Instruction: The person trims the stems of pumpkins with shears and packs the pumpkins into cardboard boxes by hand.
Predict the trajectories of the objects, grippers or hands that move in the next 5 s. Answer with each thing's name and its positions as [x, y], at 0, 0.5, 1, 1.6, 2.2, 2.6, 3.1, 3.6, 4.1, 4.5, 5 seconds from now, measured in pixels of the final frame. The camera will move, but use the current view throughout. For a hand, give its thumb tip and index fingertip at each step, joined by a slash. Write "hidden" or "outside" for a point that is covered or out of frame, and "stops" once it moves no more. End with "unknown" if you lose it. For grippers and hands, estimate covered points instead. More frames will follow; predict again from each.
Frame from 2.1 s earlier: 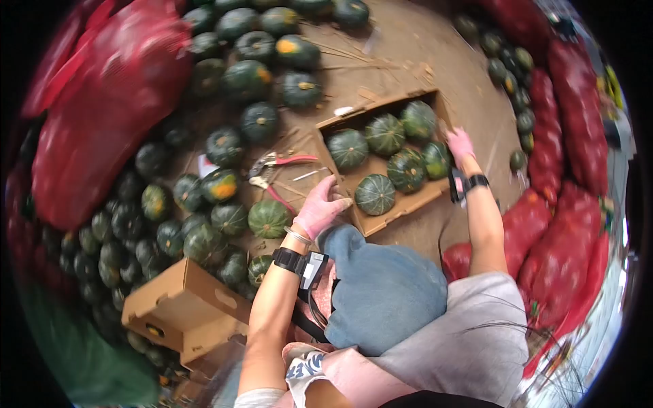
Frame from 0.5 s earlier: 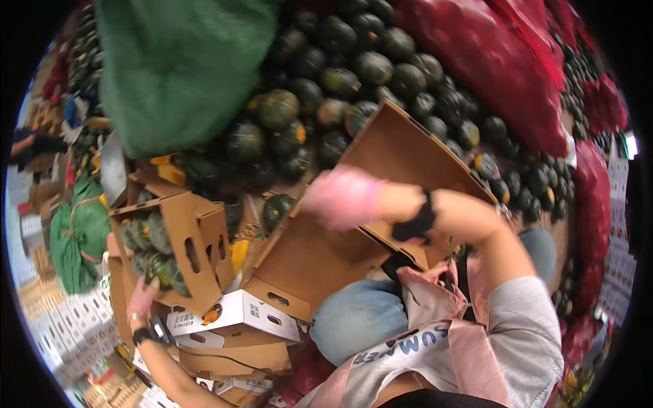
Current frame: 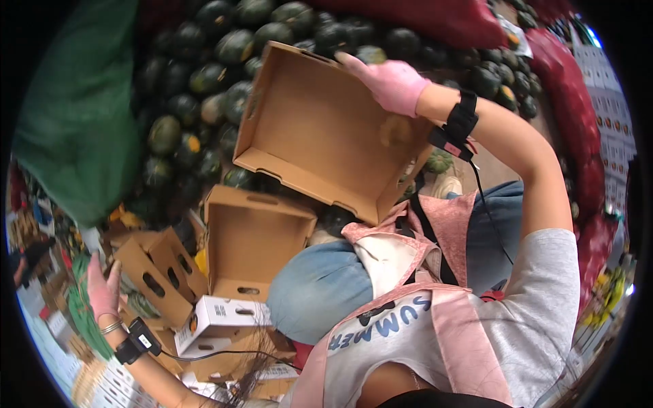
open brown cardboard box: [332, 133] [549, 158] [513, 180] stops
red-handled shears: [454, 134] [454, 134] [454, 134] [461, 133] [483, 98] [471, 93] [492, 101] [488, 97] [478, 91] [489, 103] [489, 103]
green striped pumpkin: [487, 73] [487, 73] [487, 73] [487, 73] [489, 73] [508, 81] [512, 182] [493, 157] stops
dark green pumpkin: [527, 108] [527, 108] [527, 108] [527, 108] [527, 108] [527, 108] [527, 108] [527, 108] [527, 104] [542, 133] [507, 174]
left hand: [114, 266]/[94, 250] [328, 36]/outside [439, 130]/[442, 104] [452, 167]/[449, 156] [487, 124]/[482, 125] [478, 119]/[474, 121] [494, 128]/[490, 130] [493, 124]/[490, 124] [488, 119]/[483, 119] [495, 130]/[490, 131] [494, 132]/[490, 130]
right hand: [378, 91]/[343, 57] [585, 135]/[583, 130] [492, 132]/[493, 122] [470, 148]/[468, 147] [495, 76]/[498, 67] [524, 84]/[514, 70] [519, 179]/[515, 174] [528, 156]/[527, 157] [519, 104]/[530, 101] [551, 143]/[542, 129] [515, 177]/[518, 174]

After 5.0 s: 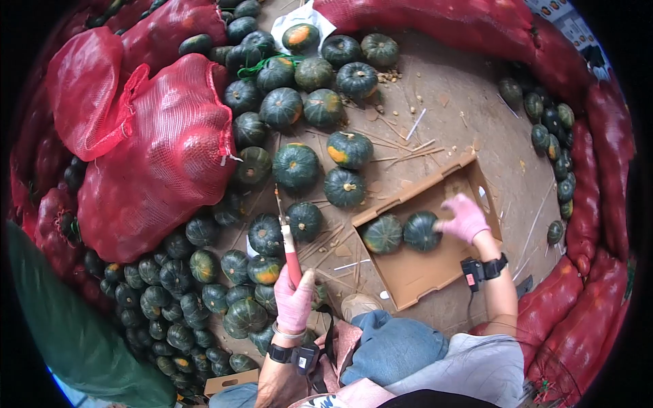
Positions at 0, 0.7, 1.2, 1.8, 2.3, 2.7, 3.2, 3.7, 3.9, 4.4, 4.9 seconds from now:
red-handled shears: [287, 235] [257, 248] [225, 307] [264, 334] [313, 282] [257, 272] [270, 240] [488, 209] [492, 219] [432, 143] [252, 84]
dark green ribbed pumpkin: [356, 81] [368, 103] [307, 308] [352, 354] [270, 274] [259, 274] [270, 280] [458, 227] [482, 225] [468, 183] [468, 183]
left hand: [312, 272]/[309, 272] [294, 281]/[289, 279] [299, 333]/[276, 309] [343, 363]/[339, 331] [228, 274]/[245, 248] [228, 267]/[240, 249] [238, 282]/[262, 254] [371, 260]/[368, 243] [376, 254]/[364, 231] [374, 246]/[365, 229] [302, 282]/[290, 270]
right hand: [437, 223]/[445, 206] [384, 107]/[366, 81] [344, 311]/[321, 271] [293, 348]/[285, 315] [361, 262]/[351, 237] [316, 245]/[280, 219] [290, 260]/[303, 244] [463, 228]/[475, 211] [476, 234]/[500, 218] [410, 171]/[420, 152] [269, 111]/[279, 96]

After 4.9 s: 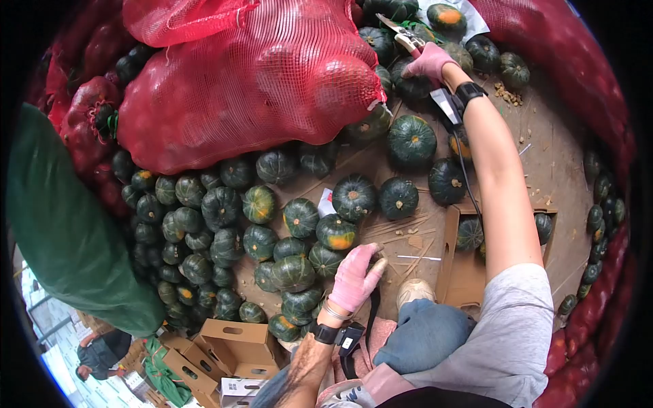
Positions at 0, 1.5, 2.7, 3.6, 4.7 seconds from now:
red-handled shears: [408, 40] [469, 221] [365, 221] [415, 160] [409, 147]
dark green pumpkin: [412, 79] [462, 277] stops
green striped pumpkin: [482, 53] [482, 53] [537, 152] [492, 271] [492, 271]
left hand: [384, 263]/[377, 247] [472, 271]/[469, 260] [393, 261]/[387, 253] [424, 198]/[416, 183] [422, 181]/[411, 176]
right hand: [405, 74]/[417, 64] [446, 256]/[471, 223] [561, 174]/[543, 145] [524, 251]/[535, 238] [463, 75]/[459, 51]

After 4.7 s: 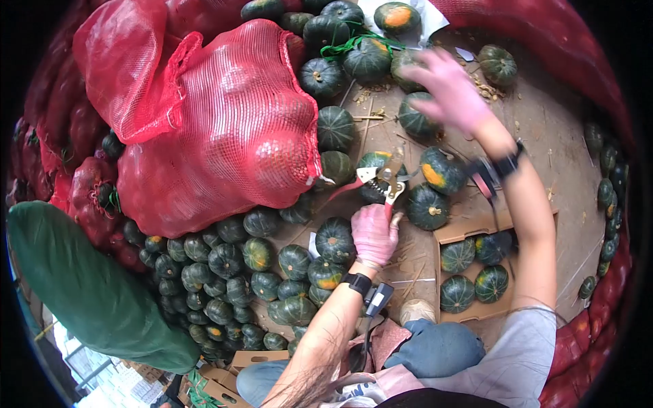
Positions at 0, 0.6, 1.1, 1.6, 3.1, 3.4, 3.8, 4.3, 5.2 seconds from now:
open brown cardboard box: [490, 265] [490, 265] [490, 265] [497, 283] outside [207, 407] [222, 407] stops
open brown cardboard box: [259, 361] [259, 361] [259, 361] [259, 361] [259, 361] [259, 361] [259, 361] [277, 373] [492, 389]
red-handled shears: [380, 182] [381, 181] [378, 176] [455, 268] hidden outside [207, 406] [247, 353] hidden
green striped pumpkin: [456, 255] [456, 255] [456, 255] [456, 255] [145, 394] outside outside hidden hidden
dark green pumpkin: [492, 246] [492, 246] [492, 246] [492, 246] [147, 397] [193, 407] [211, 407] hidden hidden
dark green ribbed pumpkin: [534, 240] [534, 240] [534, 240] [534, 240] outside outside [213, 407] hidden hidden
dark green pumpkin: [456, 294] [456, 294] [456, 294] [456, 294] outside outside outside hidden hidden
green striped pumpkin: [491, 284] [491, 284] [491, 284] [491, 284] [191, 406] [219, 406] outside hidden hidden
green pumpkin with orange spot: [367, 59] [385, 79] [541, 269] [527, 289] outside outside outside hidden hidden
left hand: [397, 215]/[385, 212] [398, 214]/[384, 213] [395, 211]/[380, 203] [454, 308]/[454, 299] [167, 403]/[168, 397] outside outside outside [209, 370]/[200, 362]
right hand: [417, 96]/[405, 70] [407, 77]/[372, 47] [526, 280]/[558, 254] [508, 309]/[546, 282] outside outside outside [261, 366]/[258, 354] unknown

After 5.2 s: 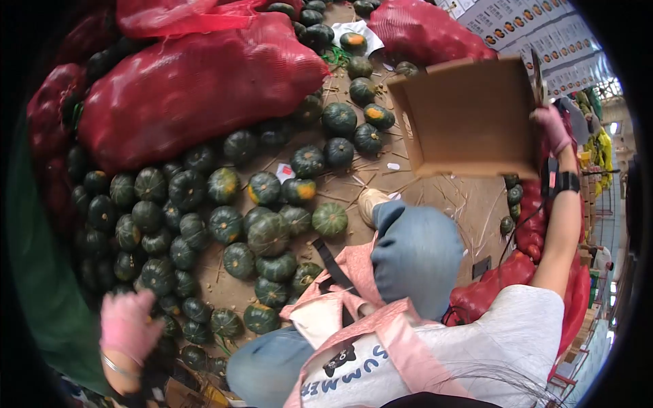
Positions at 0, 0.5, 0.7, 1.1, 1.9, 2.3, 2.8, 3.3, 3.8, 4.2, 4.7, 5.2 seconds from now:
open brown cardboard box: [467, 117] [433, 145] [431, 134] stops
red-handled shears: [540, 94] [464, 108] [457, 99] [394, 96] [444, 131] [440, 135] [429, 143] [406, 126] [386, 131] [365, 147] [440, 118] [438, 131]
large green striped pumpkin: [339, 119] [341, 120] [337, 121] [351, 112] [424, 148] [422, 153] [409, 160] [410, 149] stops
green pumpkin with orange patch: [379, 116] [379, 116] [379, 116] [379, 116] [379, 116] [379, 116] [379, 120] [372, 115] [352, 134] [333, 160] [420, 128] [419, 144]
left hand: [160, 326]/[146, 308] [350, 129]/[353, 106] [348, 129]/[352, 107] [352, 96]/[338, 94] [420, 147]/[406, 142] [420, 148]/[408, 146] [387, 113]/[360, 114] [341, 100]/[361, 96] [318, 117]/[350, 112] [308, 143]/[335, 135] [424, 128]/[408, 120] [391, 147]/[387, 138]
right hand: [532, 112]/[525, 99] [464, 122]/[462, 117] [454, 107]/[456, 100] [395, 109]/[384, 108] [436, 142]/[427, 139] [434, 147]/[424, 143] [421, 155]/[430, 147] [410, 138]/[417, 116] [398, 140]/[395, 120] [381, 152]/[380, 143] [432, 127]/[424, 124] [429, 139]/[438, 137]

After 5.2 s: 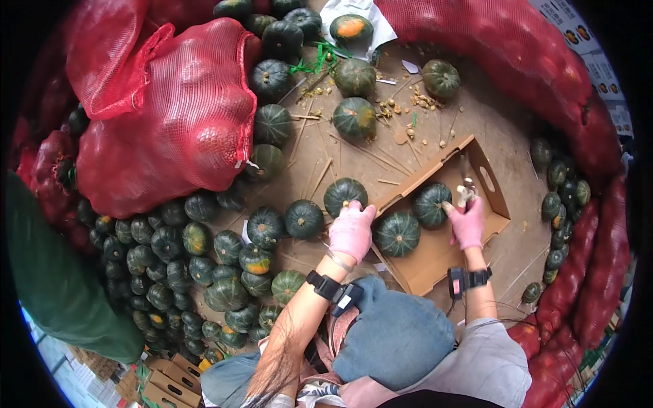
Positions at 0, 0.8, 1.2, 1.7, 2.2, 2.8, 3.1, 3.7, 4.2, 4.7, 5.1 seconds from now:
red-handled shears: [466, 192] [105, 234] [88, 255] [130, 230] [132, 266] [148, 243] [147, 254] [141, 233] hidden hidden hidden
pale olive-green pumpkin: [441, 79] [441, 79] [432, 75] [480, 135] [400, 147] [480, 149] [445, 156] [489, 224] hidden hidden hidden
left hand: [374, 223]/[374, 206] [157, 262]/[160, 255] [125, 277]/[131, 266] [168, 254]/[175, 245] [174, 290]/[176, 282] [187, 270]/[192, 262] [188, 278]/[193, 270] [175, 255]/[178, 252] outside unknown
right hand: [448, 204]/[464, 200] [438, 101]/[425, 61] [423, 76]/[433, 53] [507, 143]/[480, 110] [405, 140]/[411, 125] [485, 156]/[499, 140] [449, 163]/[473, 143] [494, 242]/[522, 208] unknown

